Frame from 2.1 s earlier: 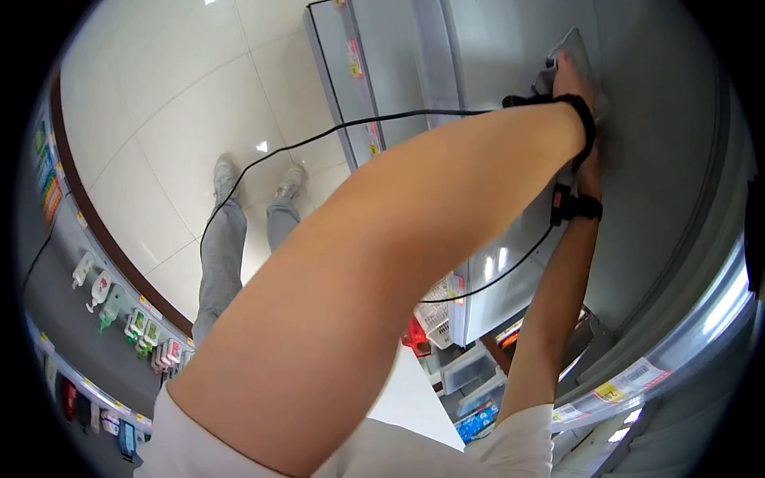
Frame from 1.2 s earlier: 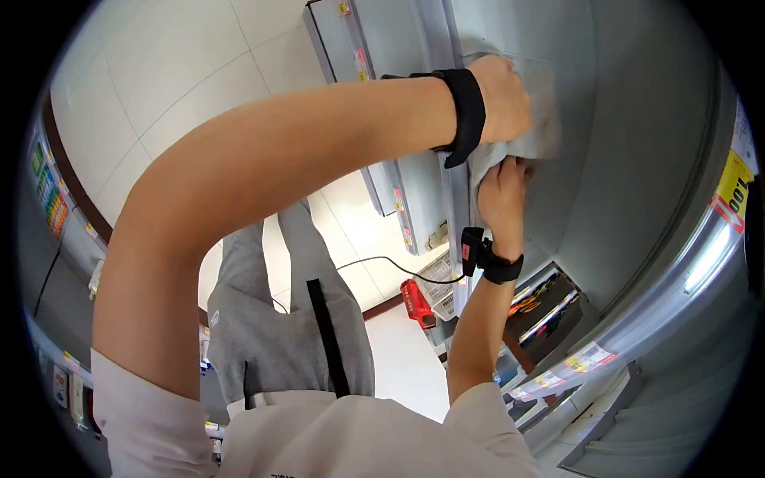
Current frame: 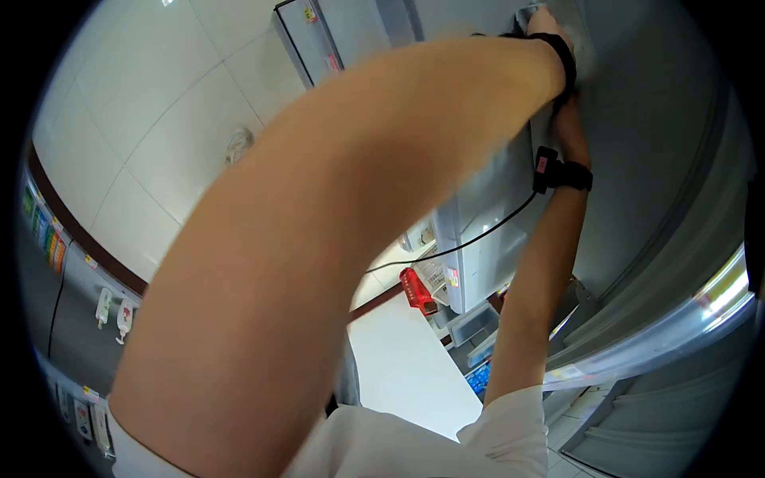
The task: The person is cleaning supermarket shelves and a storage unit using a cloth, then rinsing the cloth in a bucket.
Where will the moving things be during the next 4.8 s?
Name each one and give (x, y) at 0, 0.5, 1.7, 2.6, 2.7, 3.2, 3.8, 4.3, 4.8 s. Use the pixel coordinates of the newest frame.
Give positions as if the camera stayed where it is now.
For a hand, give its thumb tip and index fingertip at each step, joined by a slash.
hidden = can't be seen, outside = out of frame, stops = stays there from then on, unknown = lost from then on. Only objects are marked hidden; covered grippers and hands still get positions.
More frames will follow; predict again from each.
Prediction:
gray cleaning cloth: (571, 48) (557, 21) outside outside outside hidden hidden hidden hidden
left hand: (553, 64)/(551, 48) (546, 51)/(545, 40) outside outside outside unknown
right hand: (554, 87)/(555, 79) (544, 95)/(557, 84) outside outside outside unknown

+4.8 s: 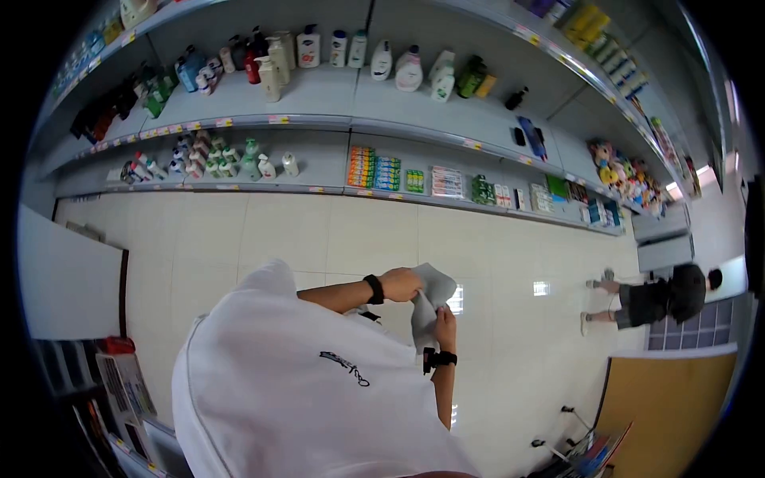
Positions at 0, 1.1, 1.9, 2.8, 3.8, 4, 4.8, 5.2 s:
gray cleaning cloth: (429, 301) (368, 85) (328, 105) (345, 100) (380, 106) (357, 101) (447, 123) (480, 131)
left hand: (418, 286)/(422, 286) (353, 99)/(357, 93) (319, 107)/(317, 95) (320, 108)/(328, 102) (354, 108)/(365, 104) (333, 109)/(343, 105) (430, 128)/(435, 124) (473, 138)/(475, 135)
right hand: (444, 303)/(439, 304) (384, 83)/(383, 76) (332, 102)/(339, 92) (346, 108)/(346, 102) (386, 111)/(385, 106) (364, 109)/(362, 104) (454, 132)/(450, 129) (488, 139)/(484, 136)

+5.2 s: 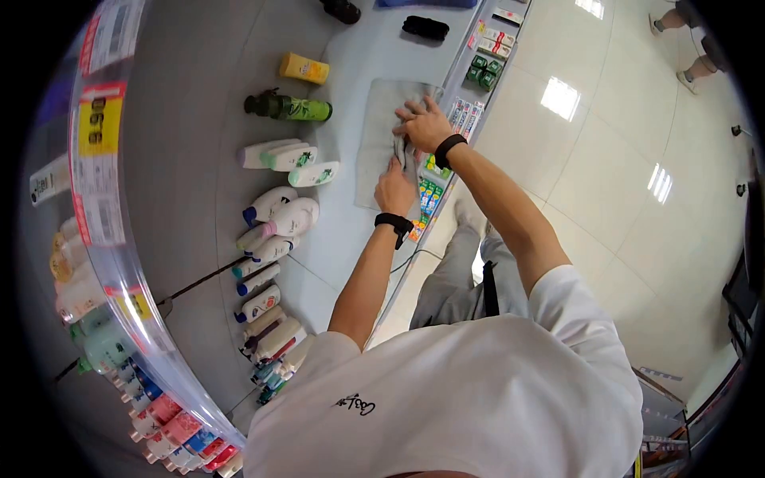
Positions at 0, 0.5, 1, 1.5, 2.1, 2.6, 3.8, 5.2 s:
gray cleaning cloth: (390, 143) (373, 104) (397, 100) (496, 53) outside outside outside outside
left hand: (403, 173)/(396, 157) (386, 126)/(378, 113) (391, 129)/(389, 124) (477, 53)/(470, 55) outside outside outside outside
right hand: (407, 130)/(399, 130) (385, 90)/(375, 89) (406, 96)/(406, 93) (517, 58)/(512, 54) outside outside outside outside

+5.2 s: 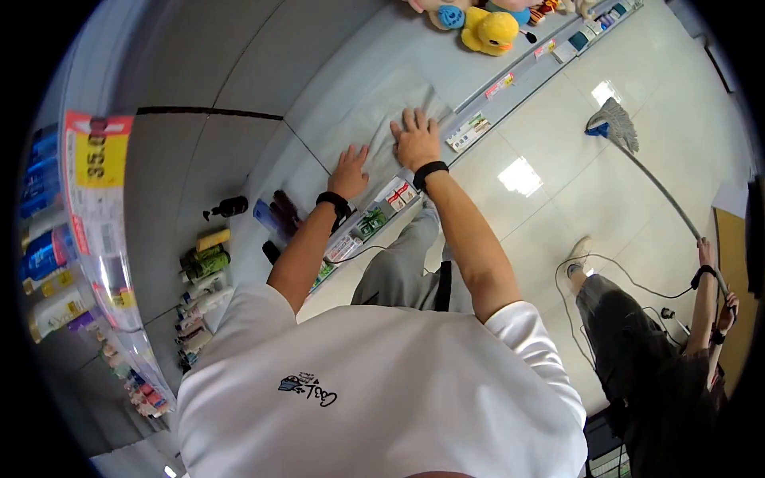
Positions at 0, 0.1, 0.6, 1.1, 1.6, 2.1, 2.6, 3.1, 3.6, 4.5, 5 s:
gray cleaning cloth: (380, 129) (369, 144) (378, 141) (408, 102) (351, 151) (396, 107) (356, 146) (347, 142) (331, 99) (395, 77) (375, 124)
left hand: (365, 173)/(366, 143) (357, 186)/(355, 157) (369, 175)/(366, 149) (395, 130)/(391, 108) (345, 184)/(340, 167) (381, 135)/(375, 120) (350, 174)/(342, 159) (346, 173)/(340, 173) (322, 124)/(314, 107) (378, 97)/(380, 77) (366, 167)/(369, 140)
right hand: (398, 140)/(395, 118) (385, 152)/(381, 132) (400, 141)/(394, 128) (421, 91)/(421, 87) (365, 142)/(366, 136) (410, 100)/(408, 95) (369, 137)/(369, 131) (359, 139)/(355, 135) (339, 98)/(334, 84) (420, 79)/(417, 65) (396, 129)/(396, 120)

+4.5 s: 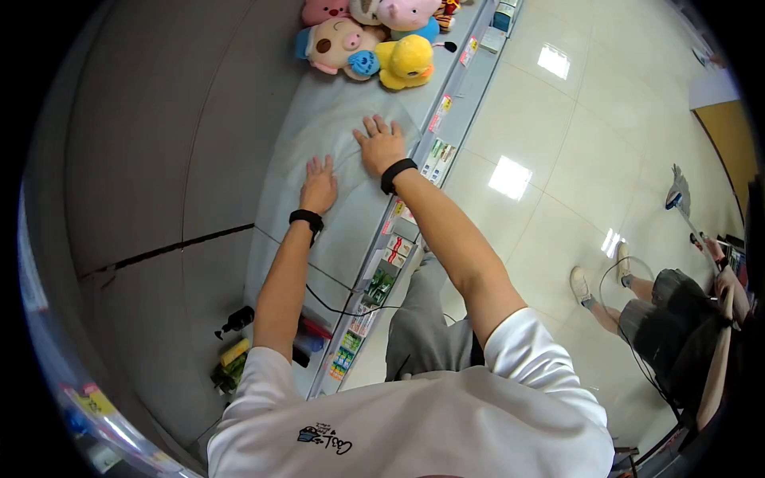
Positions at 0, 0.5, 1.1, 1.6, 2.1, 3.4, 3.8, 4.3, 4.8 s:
gray cleaning cloth: (341, 149) (338, 207) (321, 218) (321, 213) (397, 241) (670, 157) (692, 124) hidden hidden
left hand: (332, 176)/(326, 153) (347, 252)/(339, 224) (327, 262)/(316, 234) (316, 242)/(313, 231) (367, 241)/(363, 231) (716, 124)/(711, 118) unknown
right hand: (364, 143)/(356, 128) (360, 206)/(358, 195) (330, 213)/(330, 204) (328, 210)/(331, 203) (411, 229)/(417, 228) (684, 164)/(678, 176) (702, 144)/(696, 152) (704, 84)/(701, 92) unknown

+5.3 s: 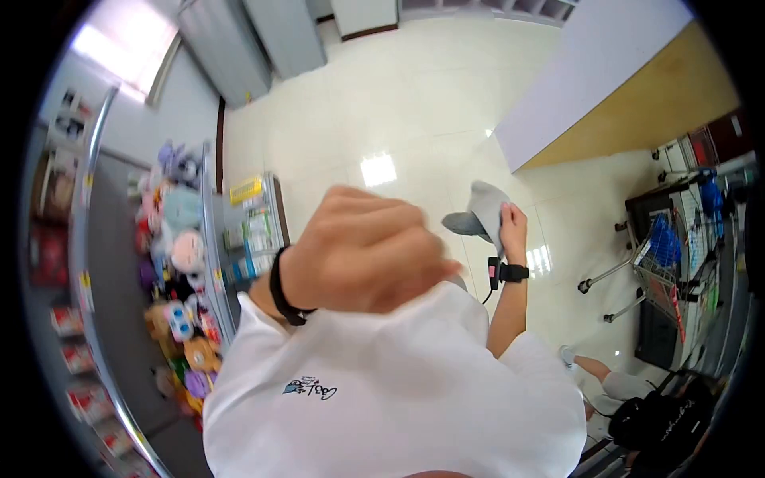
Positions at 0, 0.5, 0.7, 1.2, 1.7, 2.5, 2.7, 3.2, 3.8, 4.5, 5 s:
gray cleaning cloth: (483, 213) (462, 67) (476, 48) (503, 14) outside (565, 5) (573, 13) outside (633, 13) (647, 32) (649, 33)
left hand: (441, 263)/(414, 258) (445, 77)/(449, 63) (455, 50)/(460, 43) outside outside (559, 18)/(564, 18) (574, 17)/(578, 16) outside (633, 12)/(634, 13) (642, 30)/(651, 39) (641, 30)/(646, 36)
right hand: (505, 199)/(503, 214) (485, 61)/(486, 74) (496, 45)/(496, 57) (512, 19)/(517, 27) outside/(515, 5) (577, 6)/(574, 11) (584, 8)/(581, 13) outside (628, 12)/(634, 18) (642, 26)/(651, 38) (633, 29)/(647, 33)

